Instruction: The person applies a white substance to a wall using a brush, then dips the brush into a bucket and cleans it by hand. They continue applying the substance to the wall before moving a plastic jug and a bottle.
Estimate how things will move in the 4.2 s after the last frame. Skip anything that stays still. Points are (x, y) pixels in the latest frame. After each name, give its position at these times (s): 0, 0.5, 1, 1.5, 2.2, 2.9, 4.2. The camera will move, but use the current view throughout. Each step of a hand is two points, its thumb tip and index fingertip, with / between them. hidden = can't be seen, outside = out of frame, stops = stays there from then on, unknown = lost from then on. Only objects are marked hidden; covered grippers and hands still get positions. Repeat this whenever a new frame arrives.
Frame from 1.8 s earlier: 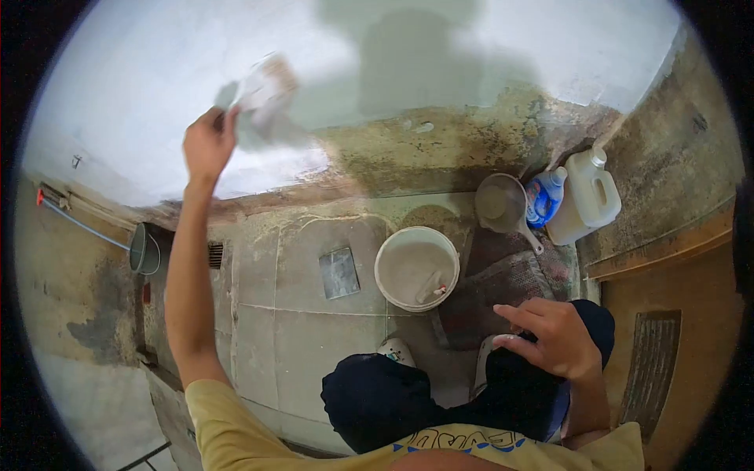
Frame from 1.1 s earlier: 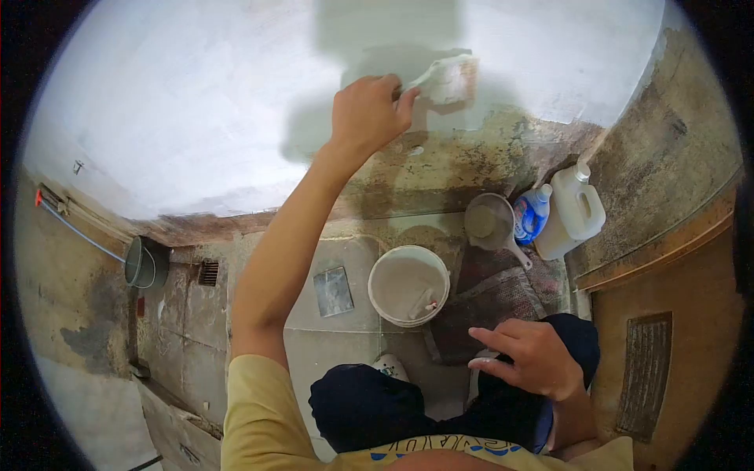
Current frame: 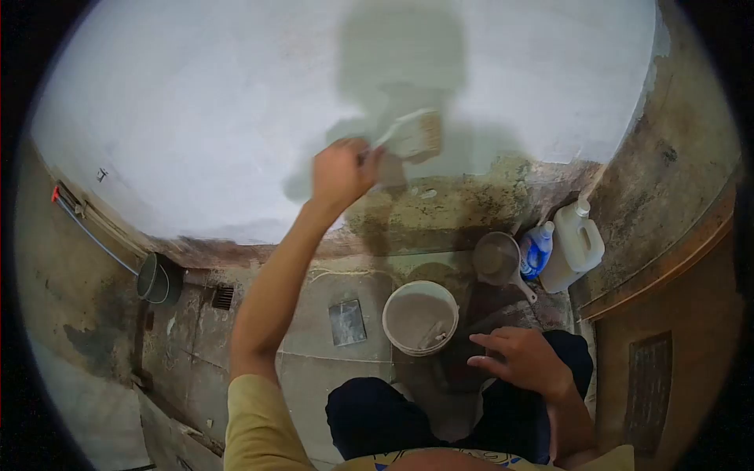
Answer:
wide paint brush: (405, 134) (279, 134) (324, 146) (362, 100) (374, 113) (204, 167) (435, 246)
left hand: (380, 147)/(363, 153) (259, 147)/(247, 158) (298, 162)/(287, 172) (336, 109)/(318, 120) (341, 128)/(326, 134) (190, 182)/(183, 194) (415, 252)/(393, 258)
right hand: (474, 363)/(478, 338) (481, 364)/(484, 339) (481, 367)/(484, 342) (486, 364)/(490, 340) (480, 362)/(483, 338) (502, 364)/(502, 338) (517, 396)/(520, 391)

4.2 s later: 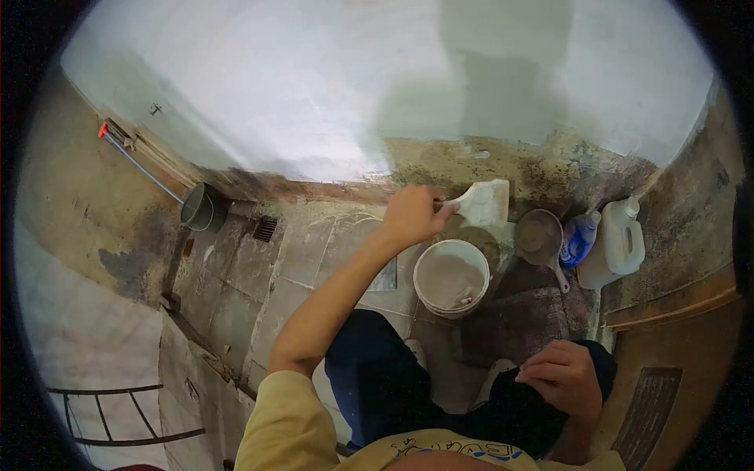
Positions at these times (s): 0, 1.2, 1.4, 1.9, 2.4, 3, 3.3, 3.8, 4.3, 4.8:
wide paint brush: (477, 204) (452, 277) (455, 278) (458, 284) (458, 286) (443, 282) (433, 272) (480, 228) (554, 204) (557, 200)
left hand: (456, 205)/(433, 208) (439, 272)/(434, 266) (442, 273)/(441, 272) (447, 277)/(444, 276) (449, 279)/(444, 279) (428, 274)/(426, 271) (414, 263)/(407, 264) (457, 242)/(455, 259) (533, 225)/(537, 246) (533, 222)/(542, 245)
right hand: (521, 378)/(525, 373) (520, 383)/(515, 368) (528, 376)/(520, 361) (524, 370)/(520, 353) (513, 379)/(512, 355) (517, 388)/(518, 360) (521, 392)/(519, 363) (515, 384)/(523, 338) (524, 325)/(553, 265) (537, 312)/(557, 265)

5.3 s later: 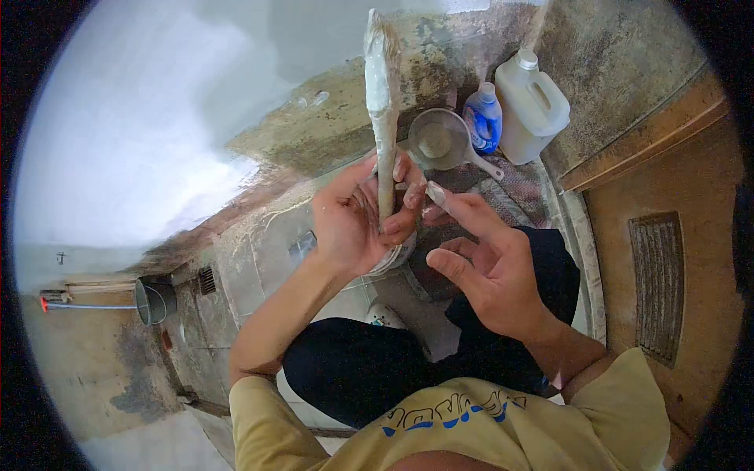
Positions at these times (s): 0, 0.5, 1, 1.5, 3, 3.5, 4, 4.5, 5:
wide paint brush: (383, 106) (393, 111) (359, 106) (393, 118) (303, 113) (283, 115) (303, 118) (307, 118) (310, 120)
left hand: (366, 147)/(395, 170) (366, 154)/(400, 172) (351, 155)/(384, 168) (376, 168)/(402, 188) (306, 169)/(339, 202) (289, 175)/(326, 203) (300, 179)/(339, 208) (305, 176)/(340, 205) (304, 174)/(344, 200)
right hand: (430, 257)/(432, 185) (440, 249)/(431, 194) (548, 179)/(564, 134) (658, 119)/(651, 82) (367, 214)/(374, 134) (391, 192)/(399, 103) (410, 164)/(409, 122) (434, 136)/(423, 123) (413, 161)/(420, 153)

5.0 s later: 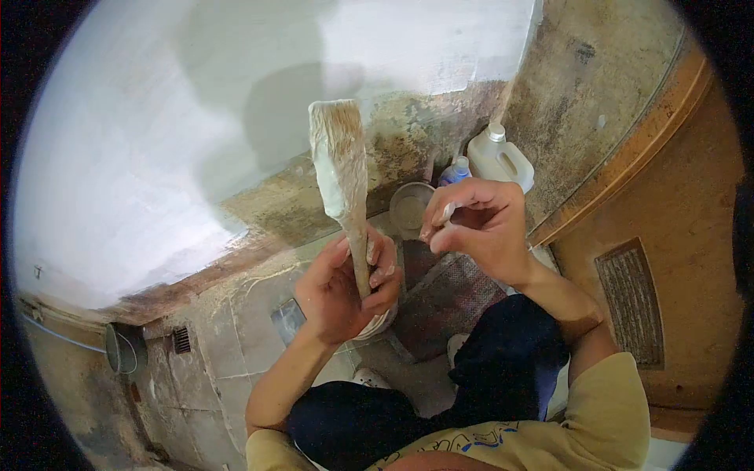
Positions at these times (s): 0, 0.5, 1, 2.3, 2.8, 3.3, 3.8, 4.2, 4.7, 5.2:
wide paint brush: (345, 186) (342, 184) (342, 187) (338, 183) (343, 184) (316, 206) (288, 194) (363, 145) (349, 138) (346, 126)
left hand: (338, 231)/(370, 255) (338, 221)/(365, 243) (337, 222)/(363, 242) (337, 223)/(360, 240) (340, 225)/(363, 241) (314, 239)/(315, 255) (288, 220)/(280, 223) (353, 176)/(342, 179) (340, 167)/(333, 168) (336, 156)/(329, 157)
right hand: (431, 222)/(434, 216) (435, 212)/(425, 221) (436, 207)/(422, 206) (487, 167)/(481, 193) (482, 167)/(470, 185) (493, 266)/(495, 276) (442, 376)/(426, 360) (442, 413)/(413, 394) (449, 424)/(426, 399) (476, 428)/(449, 409)

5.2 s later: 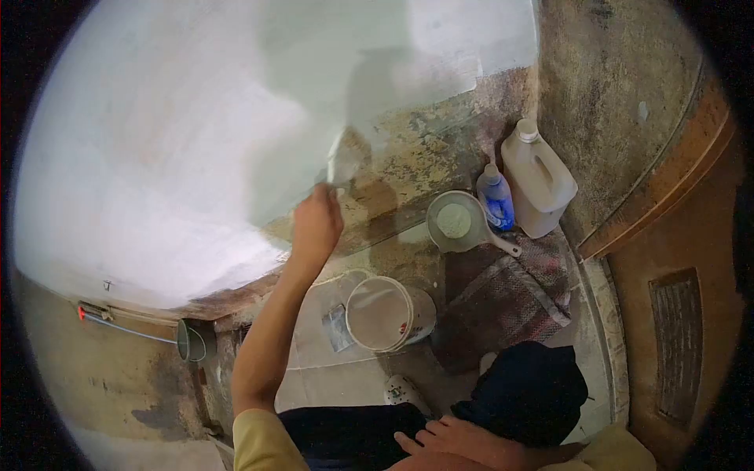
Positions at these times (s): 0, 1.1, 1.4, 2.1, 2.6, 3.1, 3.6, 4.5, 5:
wide paint brush: (341, 160) (350, 178) (292, 258) (386, 308) (395, 313) (398, 316) (377, 309) (337, 286) (279, 261)
left hand: (333, 192)/(329, 194) (335, 211)/(328, 211) (285, 276)/(281, 275) (373, 317)/(370, 318) (385, 313)/(382, 315) (387, 315)/(385, 315) (357, 317)/(356, 311) (325, 306)/(320, 297) (283, 281)/(277, 276)
right hand: (420, 470)/(408, 444) (420, 445)/(393, 420) (419, 447)/(403, 414) (423, 451)/(409, 421) (418, 449)/(406, 418) (424, 444)/(414, 411) (426, 443)/(416, 410) (418, 446)/(404, 414) (419, 448)/(407, 414)

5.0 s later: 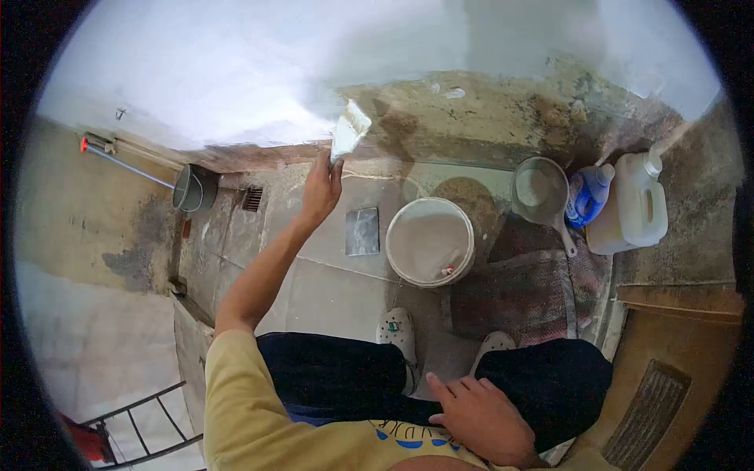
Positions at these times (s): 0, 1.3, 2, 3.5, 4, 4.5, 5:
wide paint brush: (346, 133) (329, 119) (346, 133) (359, 140) (333, 148) (308, 119) (328, 103)
left hand: (340, 158)/(335, 149) (331, 140)/(329, 147) (347, 156)/(343, 157) (357, 165)/(355, 169) (330, 168)/(327, 172) (302, 138)/(310, 158) (329, 122)/(339, 138)
right hand: (432, 420)/(434, 376) (437, 410)/(443, 368) (438, 409)/(443, 363) (437, 398)/(444, 353) (439, 403)/(446, 357) (440, 406)/(450, 360) (437, 400)/(453, 357)

